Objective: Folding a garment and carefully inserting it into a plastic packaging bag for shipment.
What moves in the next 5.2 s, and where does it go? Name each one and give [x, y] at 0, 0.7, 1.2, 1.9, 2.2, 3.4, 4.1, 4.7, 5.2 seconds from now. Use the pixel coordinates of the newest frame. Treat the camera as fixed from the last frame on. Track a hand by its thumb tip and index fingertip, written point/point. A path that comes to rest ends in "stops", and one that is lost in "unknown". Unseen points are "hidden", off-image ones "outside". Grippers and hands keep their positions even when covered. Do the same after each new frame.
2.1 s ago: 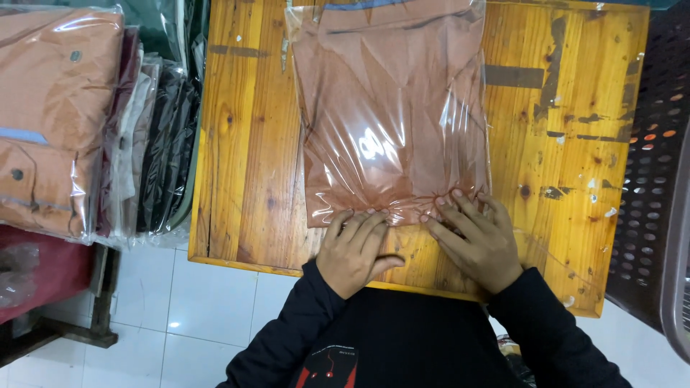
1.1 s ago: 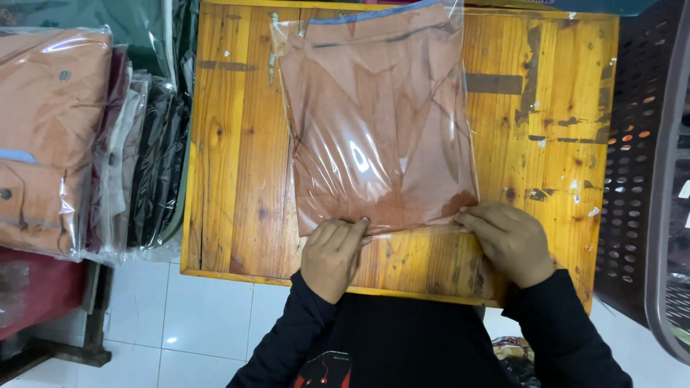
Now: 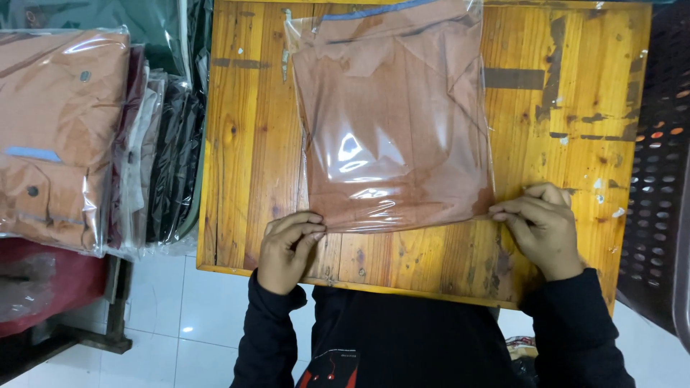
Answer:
orange garment in clear plastic bag: [394, 119] [394, 119] [395, 114] [382, 120] [379, 123] [405, 162] [405, 165] [481, 110] [436, 155]
left hand: [319, 233]/[325, 229] [315, 230]/[317, 226] [319, 226]/[306, 226] [348, 200]/[309, 160] [342, 187]/[290, 157] [366, 198]/[364, 163] [445, 45]/[432, 53] outside [300, 183]/[321, 146]
right hand: [501, 208]/[493, 208] [492, 213]/[493, 212] [488, 206]/[505, 212] [449, 192]/[453, 149] [433, 186]/[443, 136] [434, 265]/[445, 219] [471, 187]/[492, 142] [543, 162]/[645, 126] [451, 308]/[447, 250]

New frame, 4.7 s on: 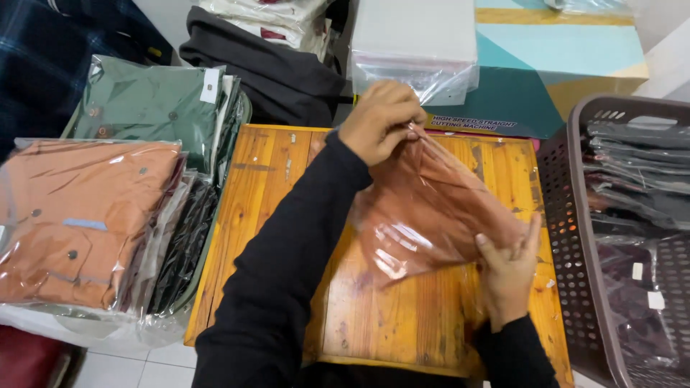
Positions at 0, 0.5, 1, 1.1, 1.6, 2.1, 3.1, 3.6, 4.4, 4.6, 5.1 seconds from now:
orange garment in clear plastic bag: [429, 203] [403, 235] [402, 236] [403, 233] [400, 237] [406, 235] [407, 241] [406, 243] [415, 250] [432, 264] [437, 271]
left hand: [408, 129]/[414, 130] [299, 256]/[318, 227] [375, 248]/[376, 208] [376, 247]/[376, 208] [373, 248]/[373, 206] [425, 195]/[431, 166] [406, 178]/[404, 152] [355, 204]/[336, 183] [380, 337]/[372, 348] [384, 231]/[383, 219] [390, 223]/[381, 216]
right hand: [479, 240]/[539, 216] [427, 369]/[418, 313] [393, 289]/[398, 241] [393, 288]/[398, 239] [390, 288]/[400, 236] [368, 302]/[367, 263] [440, 244]/[454, 213] [453, 295]/[492, 271] [366, 336]/[354, 308] [421, 377]/[401, 347] [514, 315]/[562, 306]

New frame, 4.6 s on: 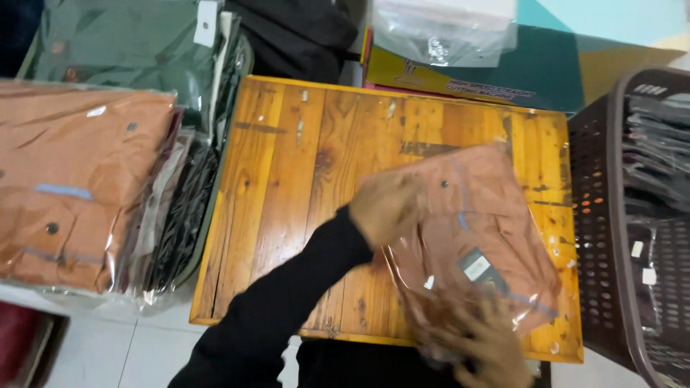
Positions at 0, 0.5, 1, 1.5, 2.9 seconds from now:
orange garment in clear plastic bag: [469, 246] [464, 250] [354, 245] [109, 193] [7, 186]
left hand: [418, 208]/[416, 195] [415, 198]/[406, 190] [284, 235]/[276, 216] outside [141, 261]/[99, 200]
right hand: [450, 358]/[431, 329] [543, 298]/[590, 288] [436, 248]/[441, 251] [268, 198]/[271, 192] [146, 234]/[103, 209]

